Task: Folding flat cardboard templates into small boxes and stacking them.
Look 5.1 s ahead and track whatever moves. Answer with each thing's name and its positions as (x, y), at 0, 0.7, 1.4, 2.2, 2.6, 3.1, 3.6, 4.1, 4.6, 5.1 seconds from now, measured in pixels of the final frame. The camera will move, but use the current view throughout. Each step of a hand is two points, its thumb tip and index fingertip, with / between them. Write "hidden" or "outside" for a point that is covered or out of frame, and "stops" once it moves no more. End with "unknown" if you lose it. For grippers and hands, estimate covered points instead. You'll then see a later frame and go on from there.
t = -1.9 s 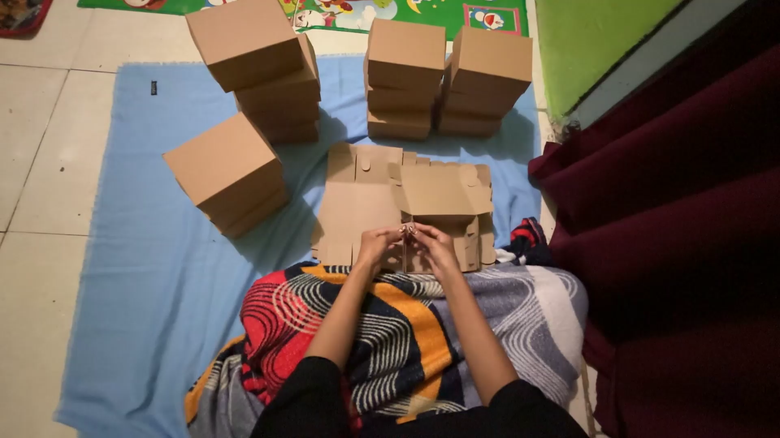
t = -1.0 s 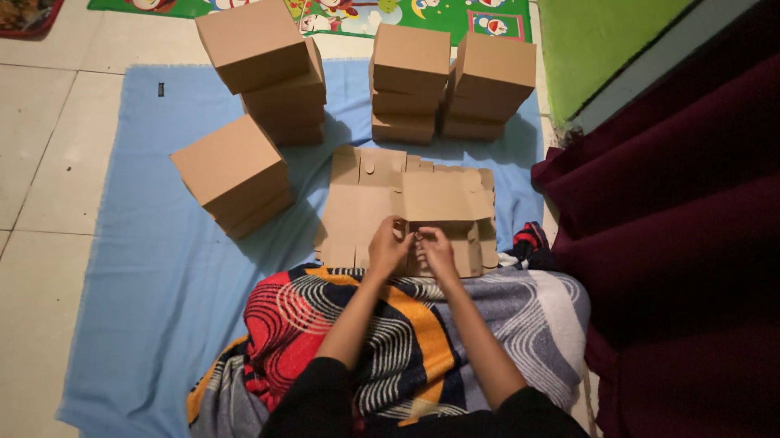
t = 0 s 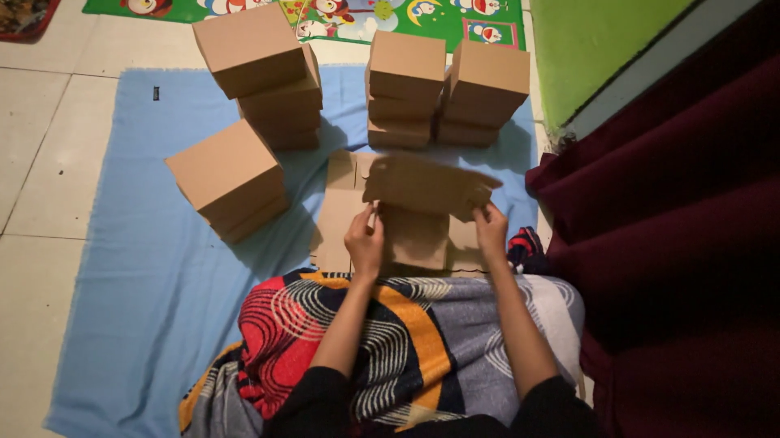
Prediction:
brown cardboard box with scalloped lid: (422, 213) (396, 234) (399, 230) (400, 229) (403, 227) (405, 228) (426, 227) (440, 231) (444, 230) (446, 226)
left hand: (377, 223)/(377, 203) (426, 252)/(418, 251) (414, 246)/(414, 245) (417, 252)/(426, 247) (418, 254)/(425, 247) (426, 259)/(434, 246) (393, 239)/(405, 225) (397, 229)/(400, 222) (394, 229)/(403, 224) (399, 230)/(407, 225)
right hand: (474, 205)/(473, 205) (440, 242)/(430, 233) (442, 243)/(438, 244) (436, 249)/(437, 248) (432, 251)/(437, 250) (435, 249)/(445, 251) (462, 231)/(470, 230) (468, 231)/(507, 217) (412, 234)/(414, 230) (421, 226)/(421, 224)

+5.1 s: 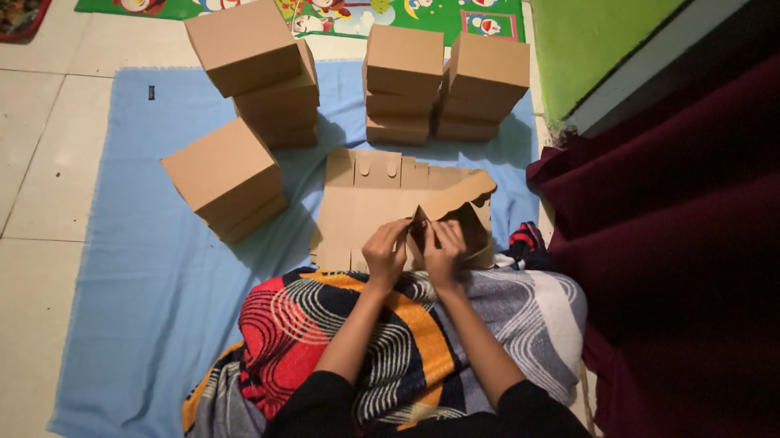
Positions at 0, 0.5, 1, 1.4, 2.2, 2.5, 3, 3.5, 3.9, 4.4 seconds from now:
brown cardboard box with scalloped lid: (451, 223) (454, 224) (453, 223) (454, 222) (451, 220) (452, 220) (448, 218) (447, 220) (440, 221) (432, 225)
left hand: (404, 227)/(412, 222) (413, 228)/(415, 225) (413, 230)/(415, 225) (412, 229)/(415, 225) (417, 234)/(404, 218) (415, 231)/(414, 226) (417, 230)/(399, 218) (417, 233)/(412, 213) (401, 230)/(403, 210) (385, 223)/(395, 197)
right hand: (425, 222)/(425, 221) (426, 228)/(426, 226) (427, 232)/(423, 226) (431, 231)/(429, 226) (432, 236)/(433, 223) (432, 235)/(429, 224) (425, 249)/(431, 221) (477, 215)/(492, 183) (479, 212)/(475, 182) (469, 230)/(465, 204)

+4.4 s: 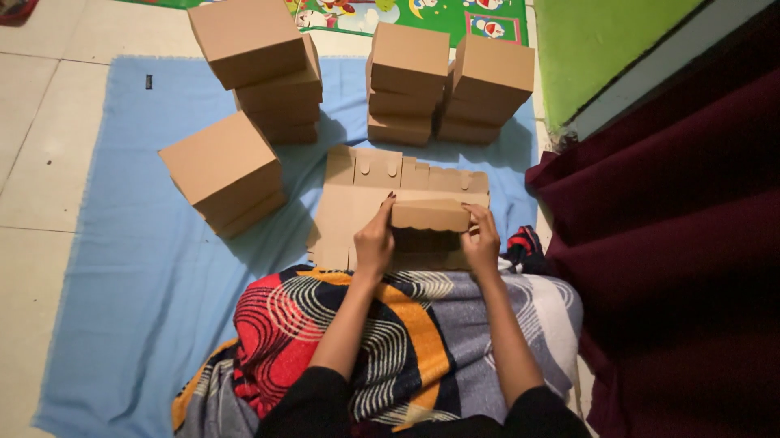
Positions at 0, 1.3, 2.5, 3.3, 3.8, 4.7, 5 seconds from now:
brown cardboard box with scalloped lid: (430, 226) (419, 229) (517, 76) (501, 52) stops
left hand: (383, 223)/(394, 197) (397, 245)/(386, 225) (380, 244)/(330, 218) (380, 253)/(333, 217) (360, 252)/(333, 212) (364, 248)/(341, 216) (354, 236)/(342, 215)
right hand: (466, 232)/(464, 206) (444, 240)/(450, 219) (558, 95)/(556, 86) (539, 58)/(535, 66) (475, 198)/(475, 199) (436, 253)/(465, 218) (443, 262)/(464, 224)

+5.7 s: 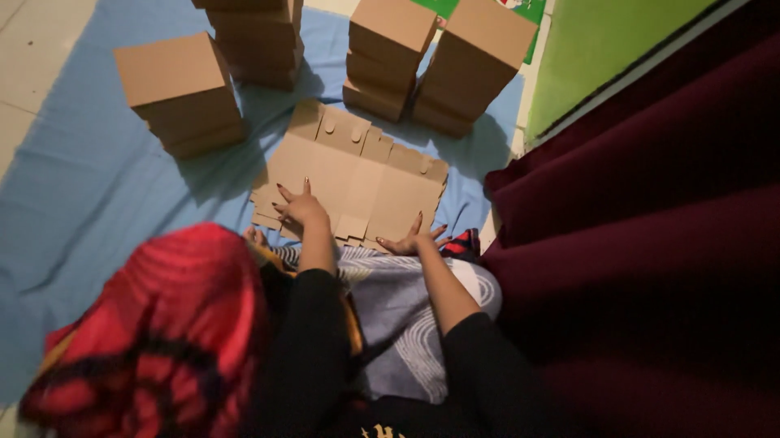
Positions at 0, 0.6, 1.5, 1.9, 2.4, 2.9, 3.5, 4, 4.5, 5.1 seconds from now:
left hand: (305, 198)/(306, 179) (313, 204)/(303, 172) (312, 200)/(292, 181) (289, 194)/(282, 166) (340, 258)/(340, 259) (342, 277)/(337, 277) (357, 243)/(350, 244) (333, 217)/(334, 216) (339, 218)/(343, 218) (336, 221)/(342, 218)
right hand: (377, 236)/(420, 210) (379, 236)/(417, 211) (382, 243)/(415, 210) (423, 228)/(434, 224) (425, 229)/(427, 232) (421, 229)/(427, 226) (426, 231)/(432, 228) (435, 233)/(437, 227) (390, 252)/(405, 258) (346, 264)/(353, 255)

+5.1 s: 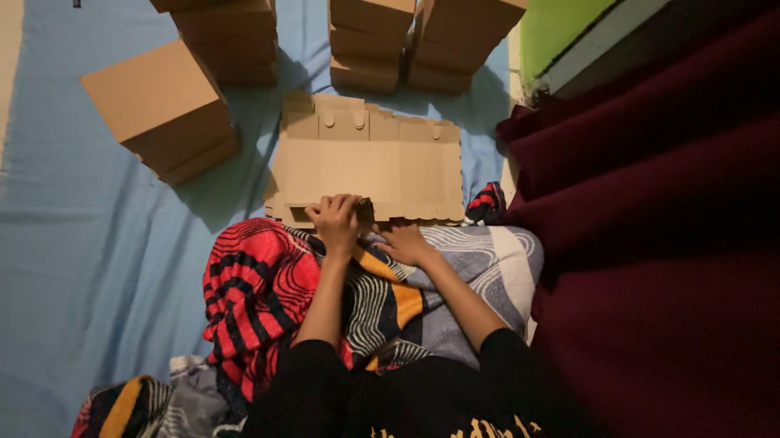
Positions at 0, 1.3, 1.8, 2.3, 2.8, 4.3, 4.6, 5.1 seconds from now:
left hand: (353, 203)/(360, 199) (349, 193)/(301, 183) (347, 196)/(300, 183) (335, 206)/(301, 184) (328, 207)/(289, 198) (348, 193)/(345, 197) (339, 189)/(320, 177) (321, 167)/(295, 151)

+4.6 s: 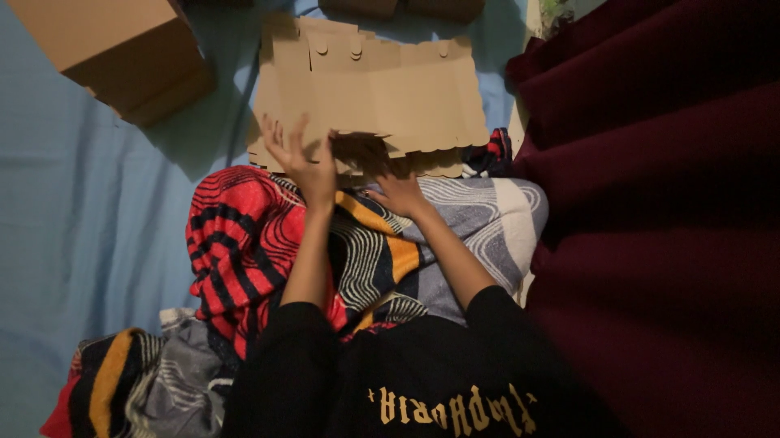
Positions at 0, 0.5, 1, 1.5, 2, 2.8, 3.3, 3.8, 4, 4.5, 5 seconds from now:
flat cardboard box template: (378, 97) (377, 105) (383, 100) (389, 107) (390, 112) (382, 113) (383, 115) (382, 117) (381, 115) (378, 112) (374, 112)
left hand: (331, 131)/(309, 115) (312, 106)/(283, 87) (311, 76)/(286, 49) (322, 47)/(325, 22) (330, 67)/(319, 38) (328, 58)/(326, 66) (351, 106)/(349, 73) (344, 96)/(350, 76) (340, 87)/(347, 73) (348, 89)/(349, 73) (343, 97)/(344, 66)
right hand: (368, 193)/(379, 184) (366, 194)/(379, 185) (366, 189)/(382, 184) (374, 196)/(378, 171) (372, 195)/(376, 165) (366, 194)/(384, 193) (366, 192)/(380, 185) (364, 191)/(383, 190) (364, 193)/(386, 196) (363, 194)/(387, 198) (364, 194)/(386, 191)

